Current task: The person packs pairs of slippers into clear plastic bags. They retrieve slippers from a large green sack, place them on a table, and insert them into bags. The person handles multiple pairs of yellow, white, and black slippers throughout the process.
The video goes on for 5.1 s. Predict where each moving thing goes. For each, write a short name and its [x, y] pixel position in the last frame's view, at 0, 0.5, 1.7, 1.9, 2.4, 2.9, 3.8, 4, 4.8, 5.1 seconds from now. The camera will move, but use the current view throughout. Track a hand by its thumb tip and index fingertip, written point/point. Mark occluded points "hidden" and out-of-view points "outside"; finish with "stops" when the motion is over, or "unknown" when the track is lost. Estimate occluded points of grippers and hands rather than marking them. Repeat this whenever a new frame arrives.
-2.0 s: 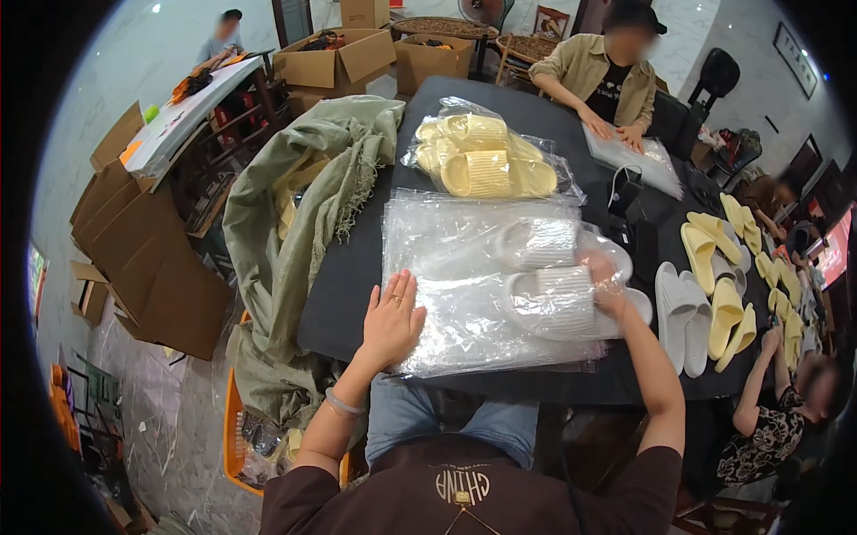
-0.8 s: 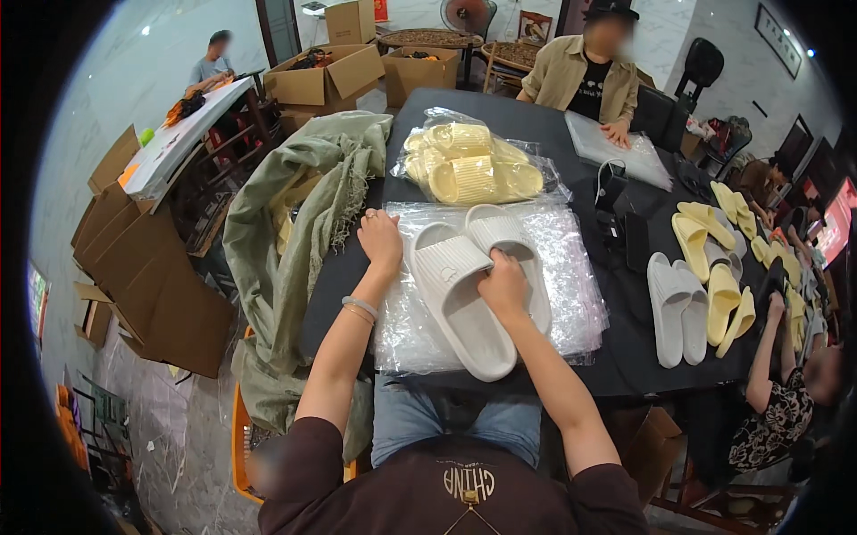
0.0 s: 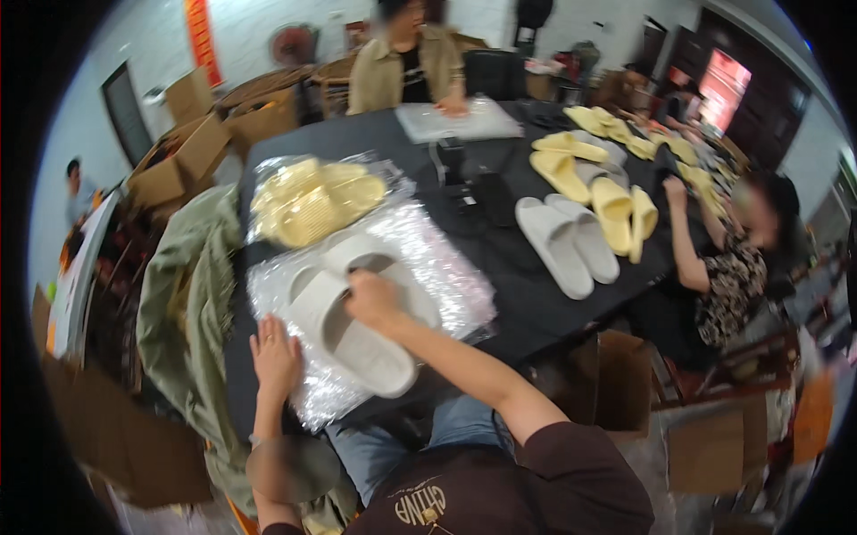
pair of white slippers: [359, 310] [365, 304] [378, 296] [377, 298] [401, 282] [346, 320] [403, 291] [410, 280] [571, 200] [563, 202]
left hand: [292, 339]/[277, 316] [296, 321]/[276, 300] [329, 384]/[317, 364] [331, 385]/[318, 365] [336, 386]/[321, 363] [359, 390]/[324, 366] [307, 314]/[287, 291] [310, 315]/[283, 292] stops
right hand: [352, 294]/[352, 282] [360, 296]/[360, 276] [367, 286]/[377, 268] [370, 287]/[379, 265] [396, 272]/[404, 253] [352, 306]/[351, 291] [399, 281]/[404, 262] [408, 266]/[415, 250] [568, 184]/[576, 169] [549, 171]/[558, 160]

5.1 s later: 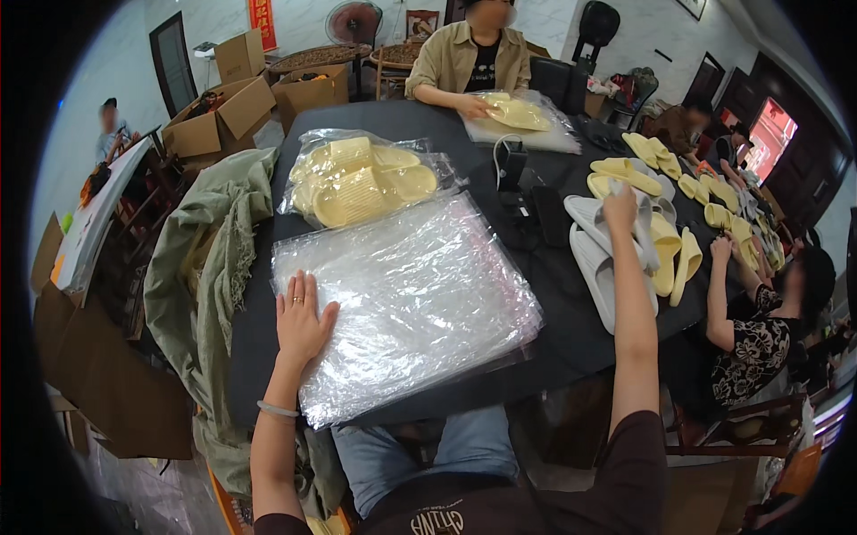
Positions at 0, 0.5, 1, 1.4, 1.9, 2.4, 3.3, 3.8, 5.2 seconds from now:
pair of black slippers: hidden hidden [160, 321] [160, 321] [160, 321] [178, 301] [153, 214] [369, 295] [376, 295]
clear plastic bag: hidden hidden hidden [202, 310] [202, 310] [211, 301] [134, 218] [353, 301] [337, 319]
left hand: [331, 308]/[305, 279] [335, 303]/[307, 275] [255, 297]/[243, 283] [281, 388]/[284, 383] [214, 334]/[207, 335] [214, 321]/[223, 330] [79, 226]/[87, 210] [297, 340]/[308, 323] [325, 338]/[299, 306]
right hand: [605, 196]/[615, 186] [355, 305]/[349, 288] [366, 302]/[358, 288] [362, 306]/[354, 289] [362, 308]/[353, 291] [363, 310]/[354, 291] [367, 269]/[361, 256] [450, 231]/[455, 227] [386, 308]/[389, 269]

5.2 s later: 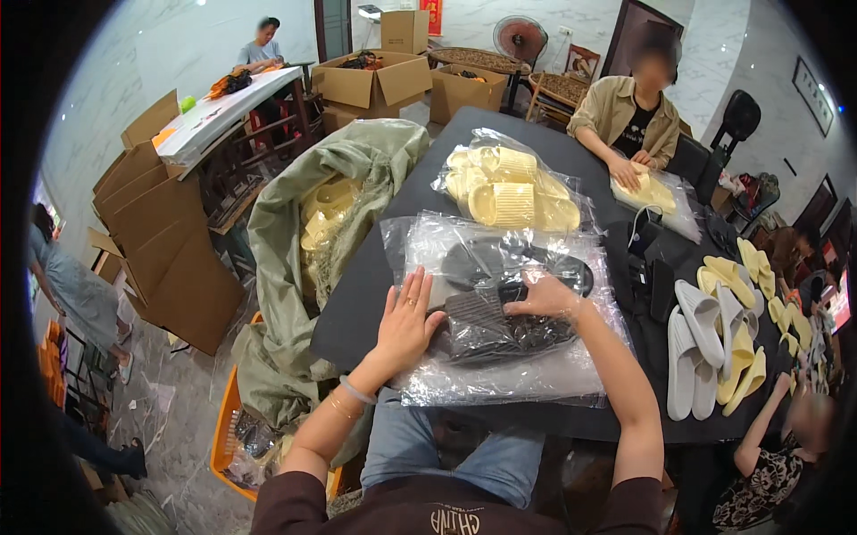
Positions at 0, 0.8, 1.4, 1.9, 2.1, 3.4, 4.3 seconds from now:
pair of black slippers: [512, 297] [638, 287] [687, 318] [668, 320] [680, 275] [564, 310] [577, 309]
clear plastic bag: [495, 301] [505, 312] [517, 317] stops
left hand: [439, 315]/[428, 277] [423, 300]/[398, 270] [415, 271]/[415, 283] [434, 307]/[426, 275] [442, 309]/[433, 276] [440, 316]/[431, 287] [430, 313]/[427, 286]
right hand: [505, 313]/[517, 280] [652, 281]/[663, 280] [719, 295]/[713, 285] [724, 285]/[720, 281] [702, 252]/[697, 242] [565, 287]/[582, 294] [567, 285]/[579, 289]

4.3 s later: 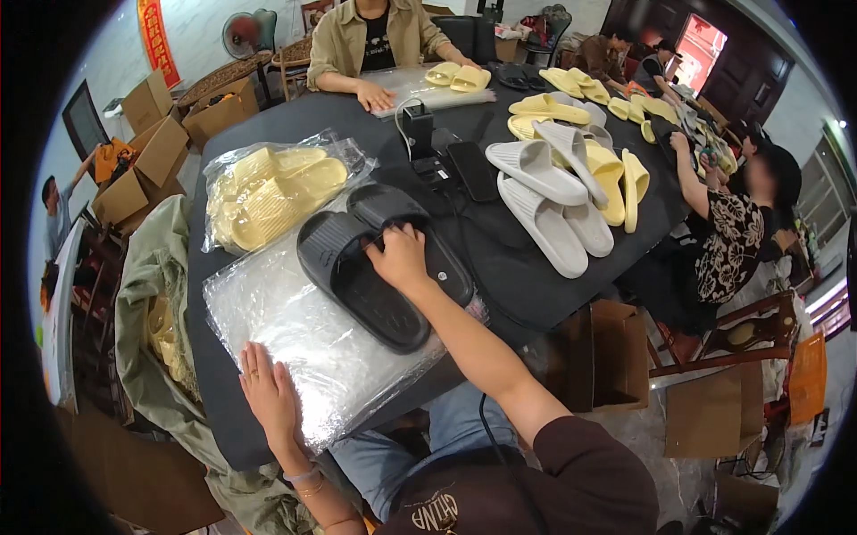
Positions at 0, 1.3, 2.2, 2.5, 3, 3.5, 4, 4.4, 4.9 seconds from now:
pair of black slippers: [382, 262] [547, 169] [606, 261] [532, 270] [579, 221] [554, 222] stops
right hand: [365, 243]/[382, 235] [538, 145]/[552, 146] [596, 228]/[591, 211] [552, 262]/[552, 247] [564, 217]/[575, 203] [474, 235]/[463, 217] [308, 310]/[300, 300] [312, 312]/[304, 300] [317, 320]/[307, 305]

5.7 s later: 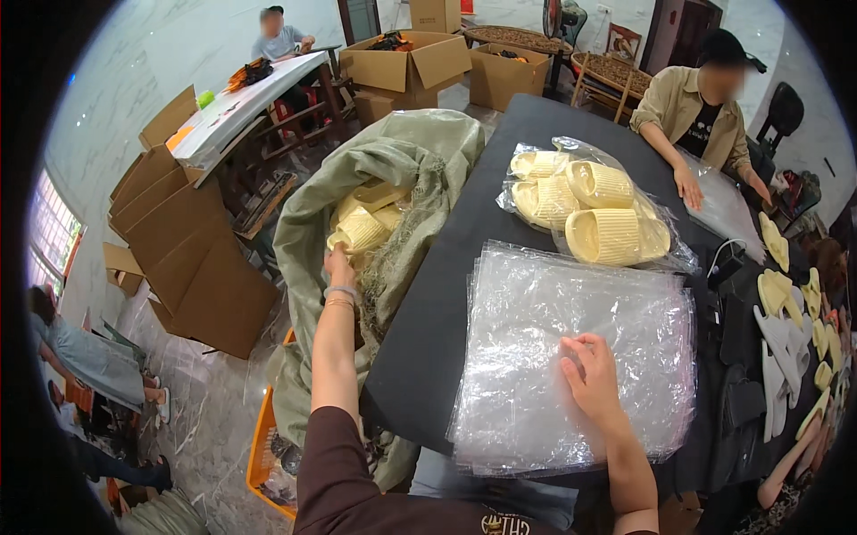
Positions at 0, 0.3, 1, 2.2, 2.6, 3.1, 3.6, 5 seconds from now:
pair of yellow slippers: [362, 227] [340, 214] [658, 249] [612, 385] [606, 384] [588, 372] [626, 341] [579, 418]
clear plastic bag: [364, 227] [347, 212] [578, 158] [593, 368] [584, 362] [582, 355] [589, 359] [573, 356]
left hand: [338, 240]/[339, 244] [297, 217]/[294, 222] [272, 245]/[289, 209] [482, 394]/[483, 394] [492, 395]/[496, 398] [496, 395]/[493, 393] [506, 398]/[499, 394] [528, 418]/[526, 384]
right hand: [566, 363]/[569, 343] [567, 358]/[570, 340] [659, 329]/[640, 302] [701, 387]/[692, 385] [705, 350]/[694, 352] [620, 376]/[616, 343] [628, 334]/[632, 318] [598, 392]/[608, 374]

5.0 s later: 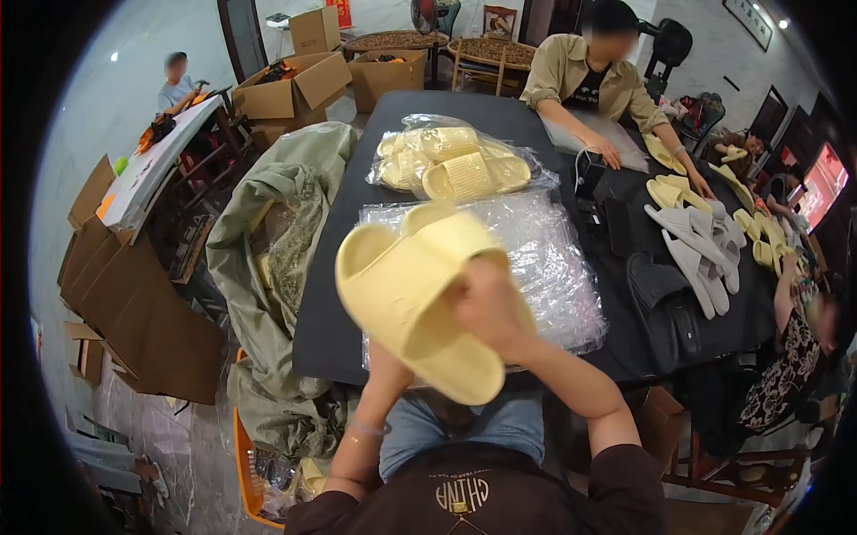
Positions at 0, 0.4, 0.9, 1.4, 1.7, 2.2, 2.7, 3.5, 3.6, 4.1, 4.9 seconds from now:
pair of yellow slippers: [431, 297] [696, 288] [369, 302] [498, 285] [526, 259] [498, 250] [468, 302] [684, 265] [676, 280] [621, 332] [661, 308]
left hand: [426, 338]/[412, 309] [444, 383]/[437, 341] [409, 334]/[392, 310] [417, 317]/[394, 292] [427, 317]/[395, 291] [423, 315]/[388, 292] [428, 322]/[390, 291] [429, 321]/[388, 291] unknown
right hand: [452, 280]/[458, 266] [687, 288]/[686, 280] [361, 282]/[366, 276] [502, 272]/[510, 271] [523, 247]/[533, 245] [498, 237]/[506, 234] [466, 294]/[476, 287] [691, 259]/[697, 261] [688, 278]/[694, 271] [630, 337]/[641, 326] [623, 283]/[626, 269]

